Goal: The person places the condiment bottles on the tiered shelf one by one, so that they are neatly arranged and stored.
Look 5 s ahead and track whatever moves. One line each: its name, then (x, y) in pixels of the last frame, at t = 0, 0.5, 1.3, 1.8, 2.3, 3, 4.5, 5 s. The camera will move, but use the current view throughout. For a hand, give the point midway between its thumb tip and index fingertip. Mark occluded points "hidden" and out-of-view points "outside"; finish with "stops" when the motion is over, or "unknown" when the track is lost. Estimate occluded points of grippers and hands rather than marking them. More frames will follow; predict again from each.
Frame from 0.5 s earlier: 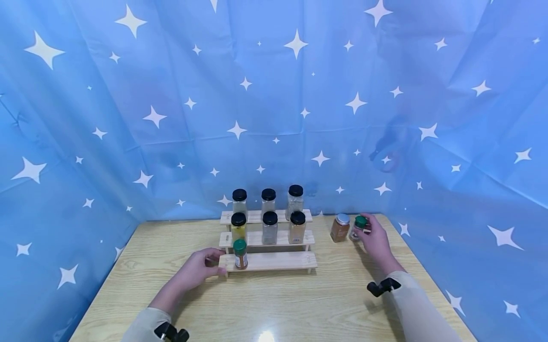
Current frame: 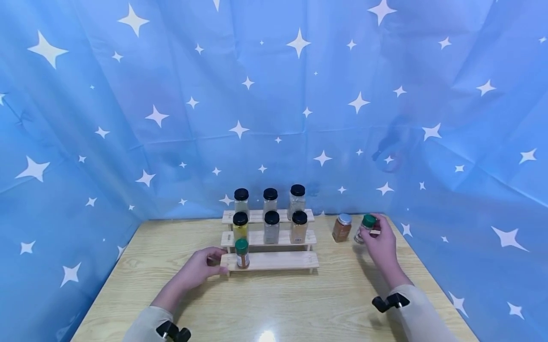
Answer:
small clear spice bottle with green cap: (365, 228) (351, 232) (303, 251) (279, 253) (273, 252) stops
right hand: (372, 221) (358, 225) (308, 247) (283, 249) (276, 249) (276, 247) (351, 221) (349, 223)

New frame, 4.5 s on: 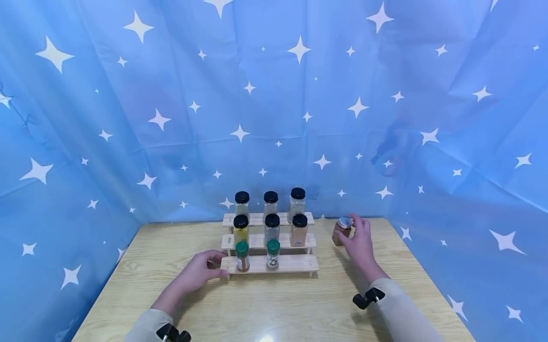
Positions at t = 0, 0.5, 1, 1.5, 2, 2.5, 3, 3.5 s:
reddish-brown spice jar with silver lid: (342, 231) (342, 230) (341, 230) (337, 235) (327, 245) (312, 254) (302, 255) (301, 256)
right hand: (351, 224) (348, 226) (349, 226) (345, 230) (334, 240) (318, 248) (308, 249) (307, 250)

